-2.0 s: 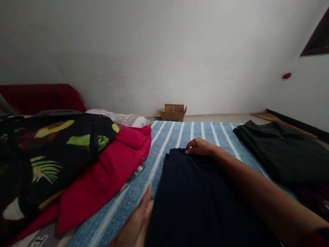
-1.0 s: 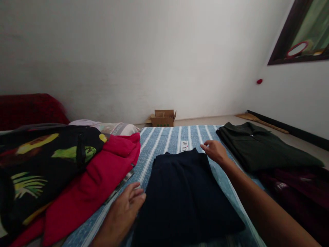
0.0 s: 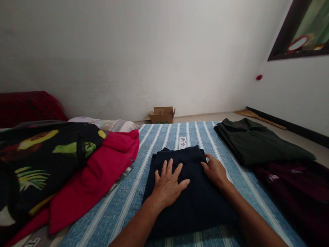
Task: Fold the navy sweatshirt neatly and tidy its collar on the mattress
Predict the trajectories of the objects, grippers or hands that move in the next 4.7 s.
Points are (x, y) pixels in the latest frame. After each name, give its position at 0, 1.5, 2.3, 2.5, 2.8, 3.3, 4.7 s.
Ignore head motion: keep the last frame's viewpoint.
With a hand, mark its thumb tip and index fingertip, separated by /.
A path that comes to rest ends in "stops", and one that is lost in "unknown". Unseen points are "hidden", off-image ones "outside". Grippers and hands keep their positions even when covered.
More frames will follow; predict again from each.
right hand: (203, 162)/(204, 156) (201, 160)/(199, 163) unknown

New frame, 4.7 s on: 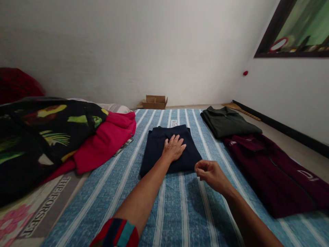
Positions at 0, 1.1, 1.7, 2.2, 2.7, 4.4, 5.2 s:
right hand: (197, 172)/(196, 175) (187, 155)/(187, 158) (191, 156)/(189, 160) outside unknown

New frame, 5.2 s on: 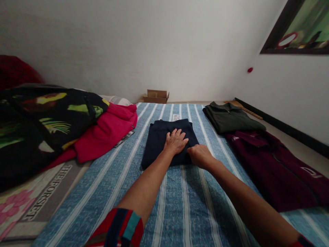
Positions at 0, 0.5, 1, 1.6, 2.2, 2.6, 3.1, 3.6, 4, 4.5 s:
left hand: (187, 139)/(185, 134) (187, 139)/(185, 134) (189, 140)/(185, 134) (184, 145)/(183, 133) (168, 141)/(161, 135) (166, 138)/(161, 133) unknown
right hand: (190, 154)/(190, 156) (208, 186)/(209, 193) unknown

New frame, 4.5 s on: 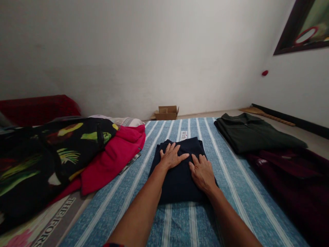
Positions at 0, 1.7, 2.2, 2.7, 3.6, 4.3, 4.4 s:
navy sweatshirt: (181, 169) (183, 168) (180, 180) (177, 167) (186, 189) (185, 187) (184, 185)
left hand: (188, 154)/(180, 146) (155, 166)/(156, 167) unknown
right hand: (190, 164)/(192, 155) (181, 186)/(174, 168) (178, 195)/(164, 179) (186, 190)/(192, 171) (243, 208)/(246, 197) (207, 174)/(209, 178) (208, 172)/(208, 176)

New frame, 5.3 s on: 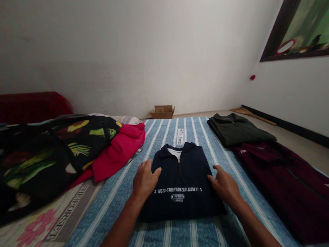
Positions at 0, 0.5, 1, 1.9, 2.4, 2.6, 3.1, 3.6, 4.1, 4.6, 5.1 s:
left hand: (159, 167)/(154, 160) (187, 183)/(184, 166) (192, 165)/(193, 161) (196, 171)/(198, 167) (196, 172)/(197, 168) (197, 172)/(198, 169) (215, 190)/(211, 175) (214, 202)/(211, 183) (217, 206)/(213, 183) (218, 206)/(213, 185) (219, 209)/(209, 187)
right hand: (209, 175)/(212, 168) (201, 173)/(198, 176) (201, 172)/(199, 176) (199, 161)/(199, 167) (197, 163)/(196, 165) (200, 160)/(199, 164) (203, 169)/(202, 171) (178, 182)/(179, 189) (178, 183)/(178, 187) (174, 183)/(175, 188) outside

